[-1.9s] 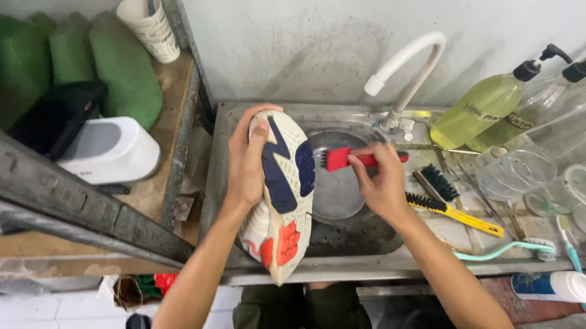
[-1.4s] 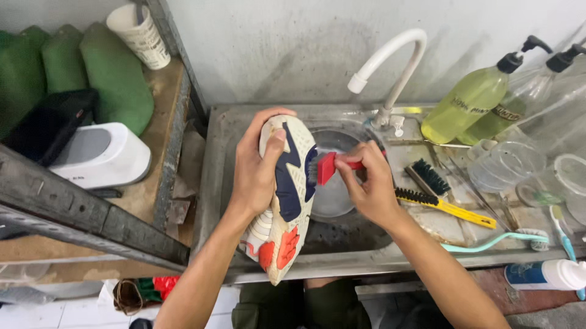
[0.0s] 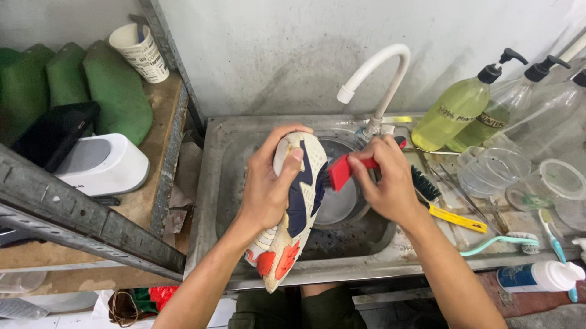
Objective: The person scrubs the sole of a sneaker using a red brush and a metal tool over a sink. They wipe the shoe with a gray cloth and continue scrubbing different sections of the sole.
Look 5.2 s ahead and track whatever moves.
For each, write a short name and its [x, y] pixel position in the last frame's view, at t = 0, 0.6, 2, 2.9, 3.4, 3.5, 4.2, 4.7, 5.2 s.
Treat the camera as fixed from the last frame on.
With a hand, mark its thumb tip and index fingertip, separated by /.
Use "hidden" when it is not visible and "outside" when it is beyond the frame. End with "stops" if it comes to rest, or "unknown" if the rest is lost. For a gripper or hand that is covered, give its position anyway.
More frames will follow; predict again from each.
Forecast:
red scrub brush: [359, 163] [365, 158] [379, 154] [370, 163] [363, 167] [374, 142] [354, 163] [382, 129] [347, 179]
left hand: [298, 155]/[310, 134] [300, 161]/[311, 141] [270, 143]/[304, 139] [285, 148]/[315, 137] [281, 146]/[312, 134] [283, 145]/[314, 132] [275, 141]/[305, 129] [273, 155]/[310, 144] [256, 150]/[297, 140]
right hand: [350, 163]/[354, 165] [355, 161]/[362, 163] [367, 126]/[379, 136] [363, 144]/[365, 149] [354, 149]/[356, 159] [370, 121]/[372, 132] [345, 146]/[347, 155] [374, 121]/[377, 119] [343, 200]/[339, 201]

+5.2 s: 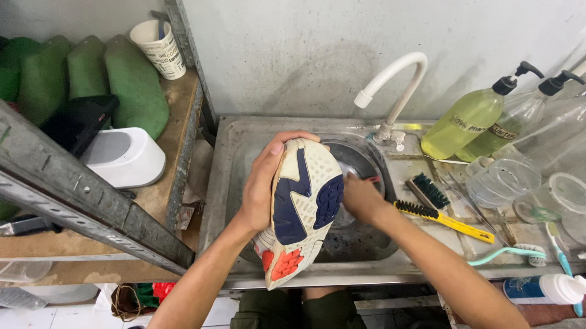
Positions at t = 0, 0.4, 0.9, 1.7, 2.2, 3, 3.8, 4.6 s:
white sneaker with navy and orange sole: [300, 210] [301, 209] [298, 214] [302, 215] [296, 219] [293, 211] [277, 213] [278, 230]
red scrub brush: [355, 183] [401, 138] [373, 151] [363, 143] [345, 129] [350, 119] [338, 183] [347, 197]
left hand: [278, 150]/[317, 142] [281, 148]/[320, 138] [289, 147]/[325, 136] [305, 143]/[333, 144] [292, 144]/[323, 146] [287, 136]/[319, 130] [259, 145]/[285, 128] [271, 165]/[283, 138]
right hand: [350, 203]/[346, 204] [382, 113]/[400, 143] [361, 129]/[376, 157] [355, 135]/[359, 161] [334, 116]/[342, 141] [326, 110]/[347, 131] [329, 163]/[341, 191] [335, 177]/[343, 191]

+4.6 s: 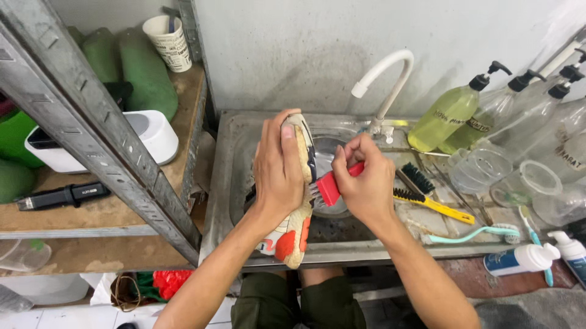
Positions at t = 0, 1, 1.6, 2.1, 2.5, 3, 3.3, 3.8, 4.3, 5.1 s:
white sneaker with navy and orange sole: [293, 194] [294, 191] [298, 187] [301, 184] [300, 184] [281, 178] [276, 177] [280, 174] [294, 175] [294, 177]
red scrub brush: [350, 172] [349, 175] [346, 189] [343, 187] [346, 185] [337, 173] [336, 162] [328, 162] [352, 110] [330, 137]
left hand: [288, 134]/[297, 114] [284, 132]/[293, 111] [288, 131]/[297, 110] [290, 129]/[298, 109] [292, 130]/[302, 110] [246, 123]/[272, 110] [238, 123]/[268, 110] [250, 119]/[277, 110] [290, 94]/[310, 107] [284, 110]/[303, 112]
right hand: [339, 154]/[346, 166] [341, 162]/[347, 162] [336, 179]/[341, 179] [335, 175]/[340, 178] [337, 175]/[343, 178] [334, 179]/[337, 170] [333, 172]/[334, 161] [314, 167]/[315, 160] [329, 96]/[336, 93] [319, 134]/[318, 138]

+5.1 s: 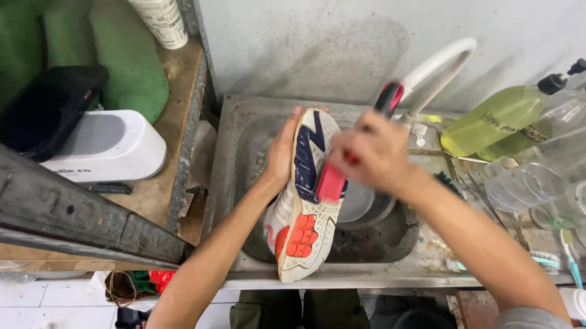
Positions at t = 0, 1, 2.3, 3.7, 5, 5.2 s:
white sneaker with navy and orange sole: [307, 194] [310, 195] [305, 202] stops
red scrub brush: [355, 151] [371, 134] [370, 182] [352, 216] [349, 208] [349, 203]
left hand: [300, 111]/[323, 113] [307, 109]/[325, 115] [294, 124]/[311, 118] [288, 125]/[308, 120] [286, 124]/[303, 118] [282, 125]/[300, 118]
right hand: [342, 144]/[339, 151] [357, 129]/[352, 131] [363, 171]/[364, 176] [339, 205]/[340, 212] [335, 199]/[337, 208] [335, 194]/[340, 203]

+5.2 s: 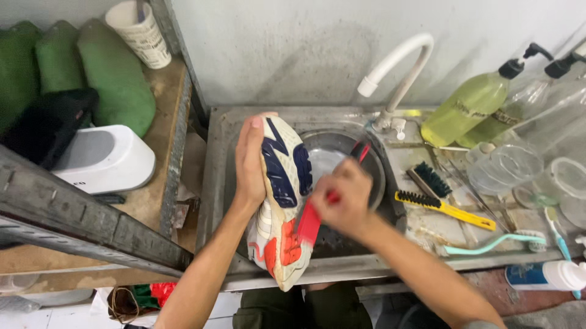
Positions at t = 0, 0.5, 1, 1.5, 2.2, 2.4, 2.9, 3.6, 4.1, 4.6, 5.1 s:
white sneaker with navy and orange sole: [284, 199] [283, 201] [280, 202] [285, 202] [286, 198] [287, 199] [281, 198] [301, 195] [294, 192] [315, 201] [321, 216]
red scrub brush: [331, 196] [331, 181] [316, 216] [319, 209] [313, 235] [321, 213] [343, 196] [260, 223] [198, 243] stops
gray cloth: hidden hidden hidden hidden outside outside outside outside [430, 304] [349, 316] [326, 320]
left hand: [258, 127]/[276, 120] [260, 132]/[274, 122] [260, 129]/[275, 122] [265, 131]/[281, 124] [267, 128]/[284, 123] [268, 129]/[286, 123] [247, 125]/[277, 118] [274, 122]/[310, 112] [240, 127]/[276, 103] [290, 137]/[311, 112] [293, 146]/[324, 132]
right hand: [318, 189]/[323, 197] [327, 165]/[326, 171] [317, 200]/[316, 208] [319, 185]/[321, 194] [295, 245]/[299, 246] [313, 195]/[321, 203] [346, 193]/[347, 181] [489, 310]/[504, 280] [422, 247]/[425, 250] [319, 217]/[331, 210] [298, 240]/[318, 228]

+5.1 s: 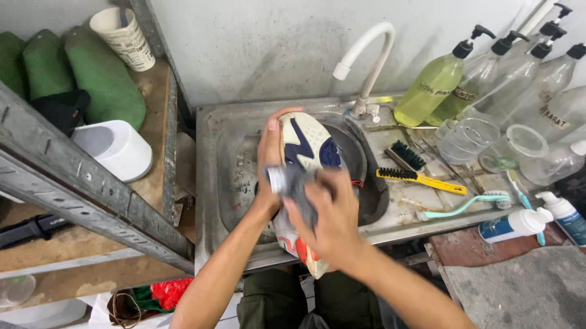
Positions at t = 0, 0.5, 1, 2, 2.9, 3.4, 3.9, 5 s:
white sneaker with navy and orange sole: [307, 187] [308, 200] [312, 199] [311, 186] [318, 195] [316, 200] [313, 199] [316, 210]
gray cloth: [302, 190] [330, 195] [394, 180] [313, 117] [324, 141] [318, 148] [317, 147] [315, 172]
left hand: [276, 125]/[302, 112] [269, 136]/[306, 121] [280, 134]/[319, 120] [409, 236]/[375, 195] [415, 229]/[388, 211] [413, 241]/[383, 209] [406, 235]/[384, 207] [416, 256]/[399, 242]
right hand: [288, 208]/[304, 196] [332, 199]/[343, 187] [342, 179]/[356, 164] [281, 129]/[292, 105] [283, 137]/[297, 112] [281, 139]/[295, 113] [285, 135]/[297, 112] [280, 153]/[295, 125]

